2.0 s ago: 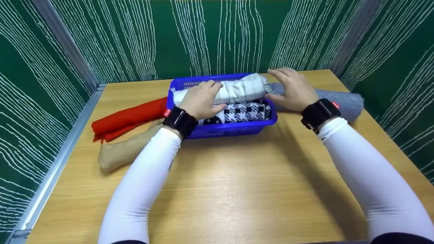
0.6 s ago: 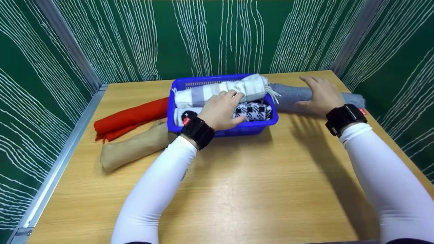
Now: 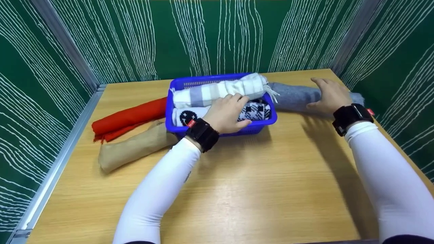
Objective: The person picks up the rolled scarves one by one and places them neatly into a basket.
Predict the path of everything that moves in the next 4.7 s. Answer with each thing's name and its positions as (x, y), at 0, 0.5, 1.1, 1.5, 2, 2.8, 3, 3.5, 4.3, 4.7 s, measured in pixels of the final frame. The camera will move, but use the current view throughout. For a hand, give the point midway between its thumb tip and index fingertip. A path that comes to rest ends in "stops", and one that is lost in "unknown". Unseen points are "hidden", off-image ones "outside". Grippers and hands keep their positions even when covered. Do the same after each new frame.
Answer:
grey rolled scarf: (314, 100) (314, 100) (314, 100) (314, 100) (314, 99) (314, 101) (314, 101) (313, 103) (313, 109) (313, 111)
left hand: (259, 110) (263, 112) (269, 115) (272, 116) (274, 118) (278, 121) (278, 120) (284, 120) (301, 126) (309, 129)
right hand: (318, 91) (323, 93) (328, 95) (329, 97) (329, 98) (327, 101) (327, 100) (329, 102) (329, 108) (329, 111)

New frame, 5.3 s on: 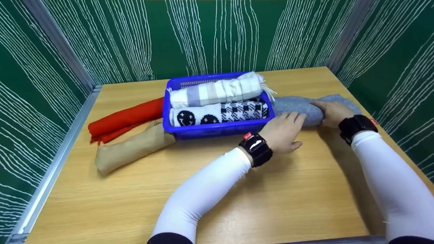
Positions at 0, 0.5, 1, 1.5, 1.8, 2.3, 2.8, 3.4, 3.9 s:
grey rolled scarf: (311, 112) (312, 114) (312, 116) (313, 120) (312, 122) (313, 123) (312, 124) (312, 127) (315, 129)
left hand: (312, 128) (308, 132) (309, 131) (307, 130) (304, 129) (303, 130) (302, 134) (307, 130) (307, 133)
right hand: (326, 111) (325, 112) (325, 114) (325, 117) (326, 119) (323, 124) (321, 122) (321, 127) (326, 129)

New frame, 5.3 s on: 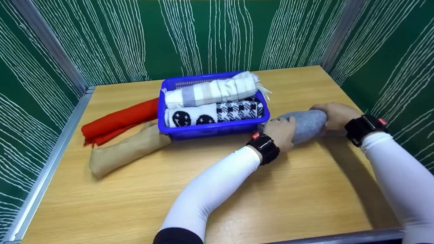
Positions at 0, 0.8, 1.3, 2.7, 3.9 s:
grey rolled scarf: (309, 125) (310, 119) (313, 115) (318, 97) (310, 88)
left hand: (299, 131) (302, 127) (304, 123) (308, 108) (295, 96)
right hand: (322, 121) (322, 114) (322, 110) (329, 94) (325, 85)

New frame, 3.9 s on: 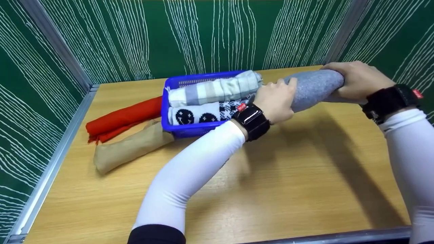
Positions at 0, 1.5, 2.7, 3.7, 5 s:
grey rolled scarf: (313, 87) (297, 82) (281, 80) (266, 78) (253, 77)
left hand: (298, 95) (280, 87) (267, 82) (252, 82) (239, 79)
right hand: (328, 84) (315, 81) (305, 79) (291, 78) (282, 78)

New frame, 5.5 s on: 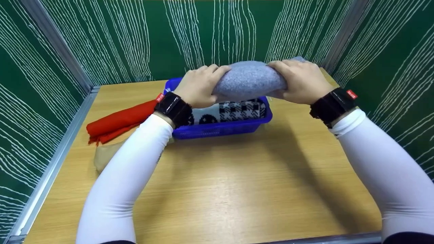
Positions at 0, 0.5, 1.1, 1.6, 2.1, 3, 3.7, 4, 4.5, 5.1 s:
grey rolled scarf: (247, 79) (242, 80) (236, 81) (231, 79) (225, 76) (219, 69) (214, 65) (212, 63) (210, 62) (209, 61)
left hand: (235, 83) (229, 82) (224, 83) (218, 82) (213, 79) (206, 72) (199, 66) (197, 64) (194, 63) (193, 64)
right hand: (278, 80) (274, 81) (267, 81) (262, 80) (256, 77) (250, 70) (246, 66) (245, 64) (243, 62) (241, 61)

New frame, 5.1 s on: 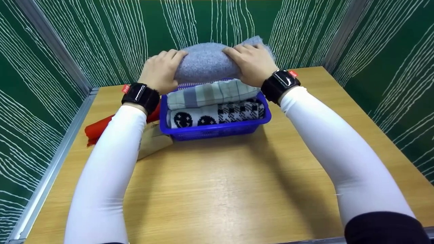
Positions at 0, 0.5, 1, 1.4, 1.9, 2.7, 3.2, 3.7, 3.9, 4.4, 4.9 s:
grey rolled scarf: (207, 62) (206, 62) (205, 63) (204, 62) (203, 63) (203, 71) (203, 77) stops
left hand: (191, 65) (190, 65) (190, 65) (189, 65) (189, 65) (190, 73) (190, 79) (192, 84) (194, 85) (194, 76) (194, 78)
right hand: (239, 61) (238, 60) (235, 61) (232, 60) (231, 61) (229, 69) (227, 75) (227, 79) (226, 81) (231, 69) unknown

